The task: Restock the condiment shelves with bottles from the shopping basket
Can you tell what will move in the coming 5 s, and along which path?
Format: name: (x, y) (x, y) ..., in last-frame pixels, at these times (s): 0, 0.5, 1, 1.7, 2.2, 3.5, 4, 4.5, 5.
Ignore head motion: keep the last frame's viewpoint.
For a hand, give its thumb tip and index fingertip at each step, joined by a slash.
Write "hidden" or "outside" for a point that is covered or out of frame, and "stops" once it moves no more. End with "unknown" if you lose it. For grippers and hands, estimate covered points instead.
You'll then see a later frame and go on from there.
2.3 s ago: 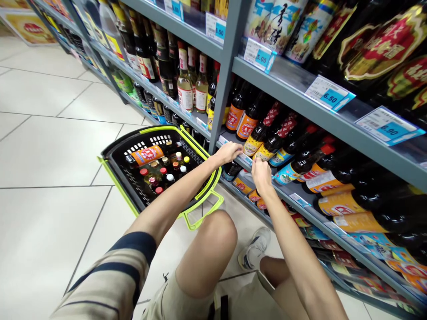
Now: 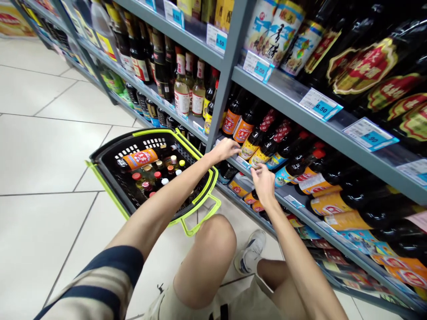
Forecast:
dark sauce bottle with orange label and white cap: (143, 158) (143, 158) (143, 158) (143, 158) (143, 158) (149, 156) (149, 157) (151, 150) (280, 220)
left hand: (242, 150)/(241, 149) (264, 138)/(259, 128) (262, 140)/(259, 132) (255, 142)/(254, 128) (247, 152)/(249, 147) (151, 167)/(140, 155) (151, 166)/(140, 158) (151, 161)/(137, 157) (244, 231)/(232, 202)
right hand: (254, 167)/(258, 163) (265, 149)/(277, 142) (263, 150)/(275, 142) (261, 156)/(277, 147) (256, 164)/(258, 162) (228, 248)/(217, 248) (226, 251)/(217, 250) (221, 248)/(220, 250) (292, 198)/(264, 194)

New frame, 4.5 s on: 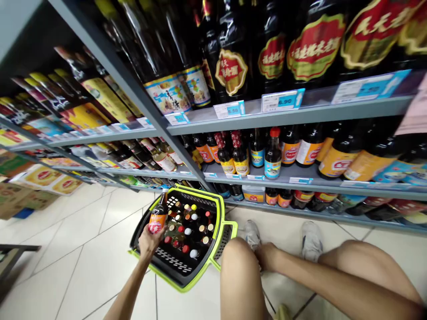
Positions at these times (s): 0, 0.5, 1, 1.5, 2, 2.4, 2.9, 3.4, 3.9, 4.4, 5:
dark sauce bottle with orange label and white cap: (158, 219) (218, 228) (323, 210) (307, 225) (290, 221) (295, 232) (294, 228) (294, 230) (298, 235) (298, 240) (290, 226)
left hand: (166, 225)/(156, 228) (229, 253)/(217, 229) (314, 228)/(298, 208) (280, 204)/(305, 217) (261, 203)/(295, 220) (271, 211)/(303, 222) (268, 212)/(299, 223) (269, 212)/(297, 223) (302, 210)/(322, 218) (277, 220)/(287, 222) (268, 211)/(294, 210)
right hand: (262, 269)/(260, 272) (258, 195)/(243, 204) (314, 165)/(290, 169) (301, 167)/(282, 175) (288, 170)/(270, 176) (286, 176)/(267, 183) (283, 177)/(266, 185) (280, 178)/(267, 185) (276, 179)/(267, 188) unknown

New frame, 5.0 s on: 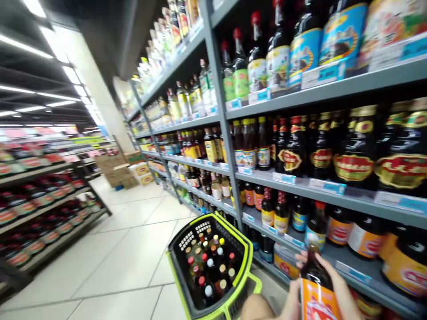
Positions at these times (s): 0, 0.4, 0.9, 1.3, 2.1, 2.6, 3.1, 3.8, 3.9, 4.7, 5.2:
dark sauce bottle with orange label and white cap: (318, 293) (315, 290) (314, 316) (337, 294) (371, 260) (385, 309) outside (384, 317) outside outside (402, 316)
left hand: (298, 278)/(330, 295) (295, 278)/(326, 300) (306, 291)/outside (338, 310)/(325, 280) (389, 299)/(360, 251) outside outside (361, 313)/outside (351, 300)/outside (344, 281)/outside outside/(377, 292)

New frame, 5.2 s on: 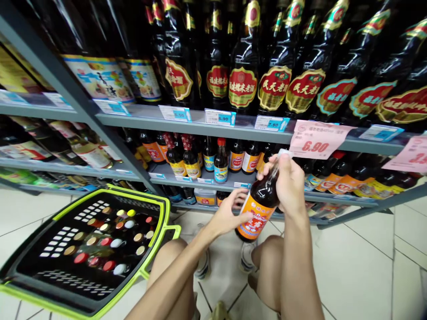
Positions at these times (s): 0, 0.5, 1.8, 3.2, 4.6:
dark sauce bottle with orange label and white cap: (260, 204) (250, 193) (133, 160) (146, 155) (142, 151)
left hand: (254, 215)/(252, 194) (257, 218)/(250, 190) (154, 170)/(141, 165) (153, 173)/(146, 167) (148, 180)/(143, 169)
right hand: (282, 153)/(269, 162) (265, 165)/(255, 166) (101, 156)/(111, 149) (132, 140)/(140, 130) (145, 164)/(154, 155)

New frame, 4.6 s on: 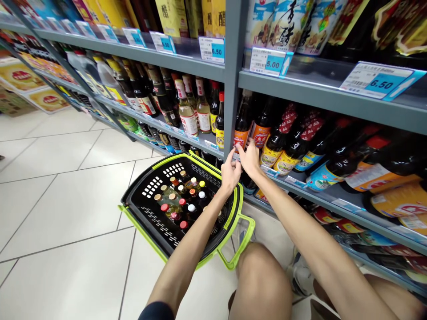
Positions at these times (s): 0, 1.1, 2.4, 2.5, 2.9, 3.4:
left hand: (239, 161)/(234, 148) (235, 155)/(236, 154) (178, 219)/(182, 218) (178, 217)/(179, 216) (192, 221)/(189, 215) (190, 229)/(188, 223)
right hand: (238, 144)/(246, 136) (250, 158)/(247, 159) unknown

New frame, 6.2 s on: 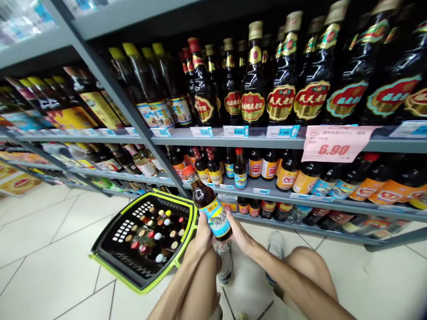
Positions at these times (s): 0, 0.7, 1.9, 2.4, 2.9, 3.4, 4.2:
dark sauce bottle with blue label and red cap: (211, 210) (216, 212) (212, 213) (230, 220) (230, 218) (216, 205) (216, 189)
left hand: (200, 209)/(221, 206) (203, 202)/(228, 209) (205, 206)/(220, 206) (237, 234)/(235, 222) (236, 236)/(237, 213) (226, 221)/(216, 206) (230, 204)/(222, 192)
right hand: (226, 212)/(213, 218) (222, 200)/(224, 213) (216, 199)/(214, 212) (238, 191)/(233, 190) (226, 205)/(228, 200) (206, 193)/(214, 190) (208, 182)/(217, 179)

